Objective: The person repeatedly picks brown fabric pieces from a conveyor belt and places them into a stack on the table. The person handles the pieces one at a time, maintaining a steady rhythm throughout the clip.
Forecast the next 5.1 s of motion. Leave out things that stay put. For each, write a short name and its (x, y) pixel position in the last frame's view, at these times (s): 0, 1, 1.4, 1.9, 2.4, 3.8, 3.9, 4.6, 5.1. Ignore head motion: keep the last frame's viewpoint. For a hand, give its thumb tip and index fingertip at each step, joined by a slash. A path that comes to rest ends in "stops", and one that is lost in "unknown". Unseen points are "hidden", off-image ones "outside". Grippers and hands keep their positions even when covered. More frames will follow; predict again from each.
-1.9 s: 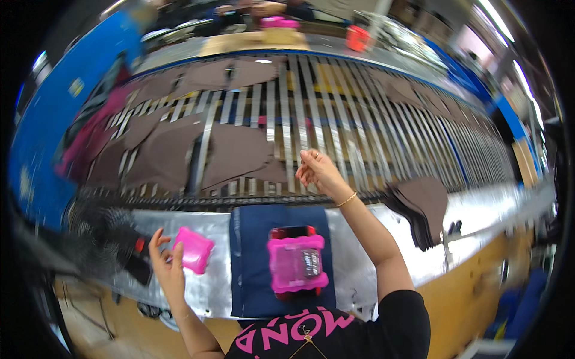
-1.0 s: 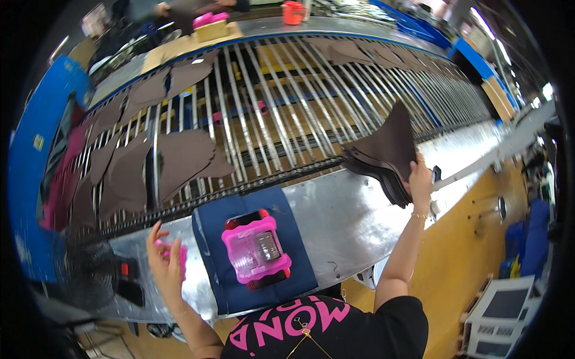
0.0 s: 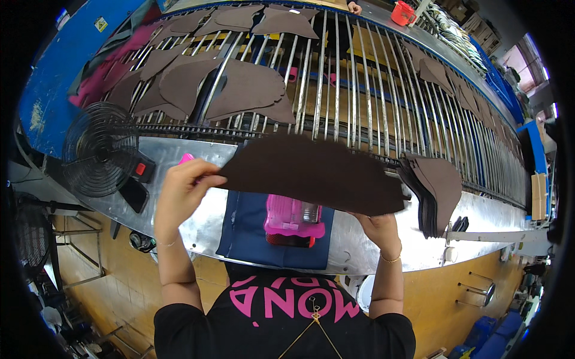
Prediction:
brown scalloped fabric piece: (310, 171) (377, 124) (252, 66) (242, 74) stops
brown scalloped fabric piece: (442, 184) (442, 184) (442, 184) (448, 177) (462, 189) (312, 101) (277, 122) (392, 223) (417, 118)
left hand: (218, 179)/(216, 171) (337, 107)/(336, 106) (236, 88)/(233, 85) (229, 89)/(224, 89) (245, 95)/(241, 89) (210, 137)/(209, 129) (173, 158)/(170, 152) (310, 200)/(313, 196) (363, 119)/(359, 113)
right hand: (353, 214)/(350, 203) (483, 173)/(499, 158) (448, 204)/(456, 209) (444, 207)/(450, 215) (467, 213)/(468, 211) (345, 195)/(346, 187) (312, 204)/(311, 200) (394, 239)/(396, 233) (470, 204)/(475, 191)

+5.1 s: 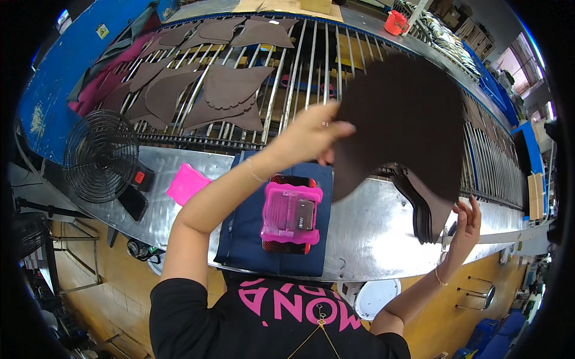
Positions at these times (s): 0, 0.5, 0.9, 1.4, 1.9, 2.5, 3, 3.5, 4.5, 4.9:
brown scalloped fabric piece: (404, 126) (243, 84) (244, 89) (231, 95) (231, 95) (231, 95) (231, 95) (231, 95) hidden hidden
brown scalloped fabric piece: (436, 193) (436, 193) (439, 190) (373, 116) (274, 175) (401, 244) (337, 137) (247, 56) (224, 89) (224, 89)
left hand: (354, 128)/(350, 123) (231, 105)/(229, 101) (241, 106)/(230, 109) (284, 138)/(287, 126) (179, 176)/(179, 175) (324, 222)/(334, 212) (328, 107)/(334, 110) (220, 78)/(217, 74) (204, 76)/(203, 76) (216, 108)/(215, 101)
right hand: (464, 210)/(469, 197) (436, 214)/(444, 221) (449, 218)/(456, 220) (403, 185)/(413, 186) (320, 209)/(318, 201) (431, 251)/(433, 243) (422, 150)/(422, 143) (405, 79)/(408, 59) (441, 224)/(444, 232) (439, 224)/(444, 229)

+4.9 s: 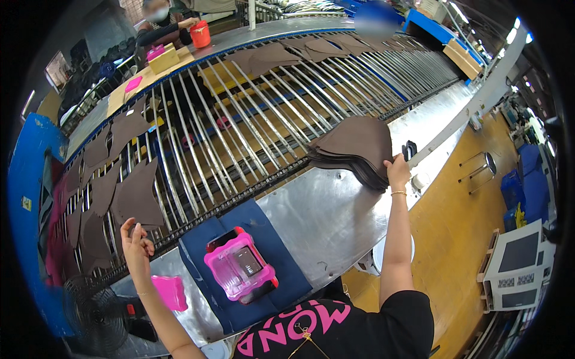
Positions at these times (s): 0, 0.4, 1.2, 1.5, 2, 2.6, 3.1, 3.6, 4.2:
brown scalloped fabric piece: (359, 141) (304, 104) (230, 255) (322, 209) (231, 152) (205, 174) stops
brown scalloped fabric piece: hidden hidden (352, 142) (352, 142) (352, 142) (352, 142) (354, 139) (289, 122) (167, 220)
left hand: (136, 224)/(133, 218) (198, 223)/(167, 192) (173, 288)/(172, 286) (231, 259)/(230, 254) (191, 208)/(185, 208) (171, 217)/(162, 214) (176, 223)/(167, 214) (197, 221)/(174, 200) (134, 289)/(132, 288)
right hand: (387, 162)/(396, 161) (361, 148)/(363, 146) (279, 240)/(268, 237) (346, 221)/(343, 216) (276, 155)/(279, 152) (371, 144)/(382, 142) (382, 159)/(392, 158) (341, 150)/(335, 135) (244, 249)/(243, 246)

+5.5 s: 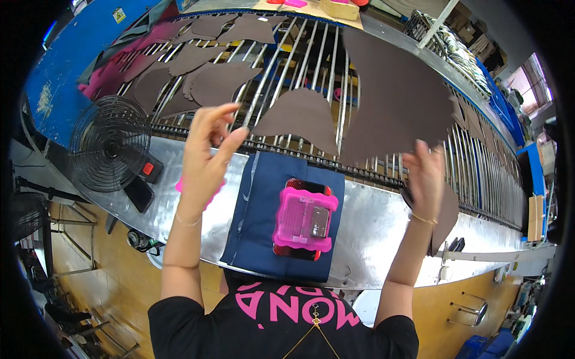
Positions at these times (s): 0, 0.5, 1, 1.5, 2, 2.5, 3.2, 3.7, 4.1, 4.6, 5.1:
brown scalloped fabric piece: (395, 103) (294, 101) (240, 113) stops
brown scalloped fabric piece: (447, 211) (447, 211) (447, 211) (469, 208) (368, 101) (292, 146) (427, 250) (415, 158) (304, 82) (276, 88) (276, 88)
left hand: (244, 133)/(237, 109) (192, 160)/(182, 141) (220, 151)/(211, 153) (240, 164)/(234, 168) (268, 142)/(260, 118) (190, 174)/(188, 166) (366, 232)/(386, 206) (391, 142)/(386, 132) (286, 96)/(286, 90) (262, 94)/(249, 98) (251, 114)/(242, 104)
right hand: (422, 142)/(424, 144) (307, 114)/(305, 117) (440, 220)/(445, 227) (440, 232)/(451, 232) (404, 191)/(406, 174) (331, 217)/(328, 210) (452, 264)/(452, 263) (481, 189)/(483, 181) (461, 222)/(460, 222) (443, 228)/(450, 230) (435, 227)/(442, 236)

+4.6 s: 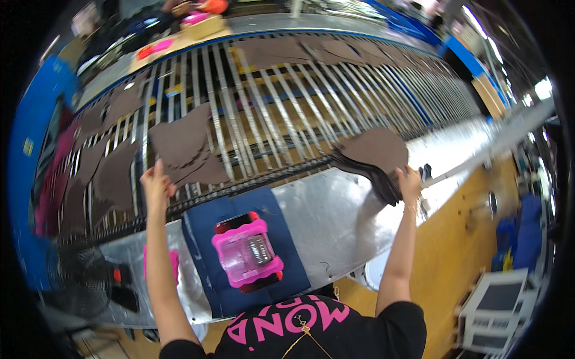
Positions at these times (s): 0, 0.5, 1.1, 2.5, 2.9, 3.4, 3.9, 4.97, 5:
brown scalloped fabric piece: (377, 151) (375, 153) (331, 117) (394, 186) (278, 155) (127, 133) (117, 150) stops
brown scalloped fabric piece: hidden hidden hidden (373, 153) (373, 153) (373, 153) (373, 153) (286, 118) (267, 124)
left hand: (160, 160)/(155, 168) (156, 189)/(147, 182) (211, 191)/(187, 161) (308, 232)/(304, 203) (244, 151)/(241, 159) (135, 158)/(128, 155) (121, 148)/(126, 154) (215, 211)/(188, 171) (213, 212)/(190, 170)
right hand: (398, 169)/(406, 165) (391, 171)/(403, 173) (379, 155)/(374, 142) (438, 191)/(438, 187) (427, 120)/(433, 97) (392, 175)/(396, 158) (397, 177)/(401, 169) (360, 184)/(349, 166) (351, 191)/(338, 171)

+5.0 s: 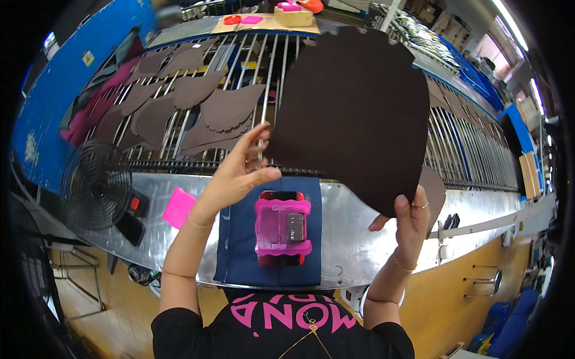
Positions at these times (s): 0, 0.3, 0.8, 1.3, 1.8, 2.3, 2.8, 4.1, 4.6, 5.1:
brown scalloped fabric piece: (352, 115) (276, 124) (242, 171) (358, 207) (401, 179) (239, 101) (227, 114) (218, 115) stops
brown scalloped fabric piece: (434, 190) (434, 190) (434, 190) (434, 190) (434, 190) (434, 190) (416, 179) (243, 205) (362, 220) (338, 121)
left hand: (277, 170)/(267, 127) (176, 180)/(180, 158) (160, 196)/(158, 192) (272, 208)/(270, 202) (363, 169)/(358, 151) (209, 109)/(208, 106) (204, 117)/(190, 113) (161, 197)/(157, 196) (288, 213)/(289, 207) (244, 179)/(238, 157)
right hand: (403, 196)/(396, 177) (338, 193)/(337, 171) (294, 218)/(295, 211) (362, 239)/(365, 234) (457, 212)/(462, 205) (435, 207)/(446, 205) (431, 215)/(441, 220) (299, 219)/(291, 209) (384, 239)/(384, 234) (382, 158)/(384, 150)

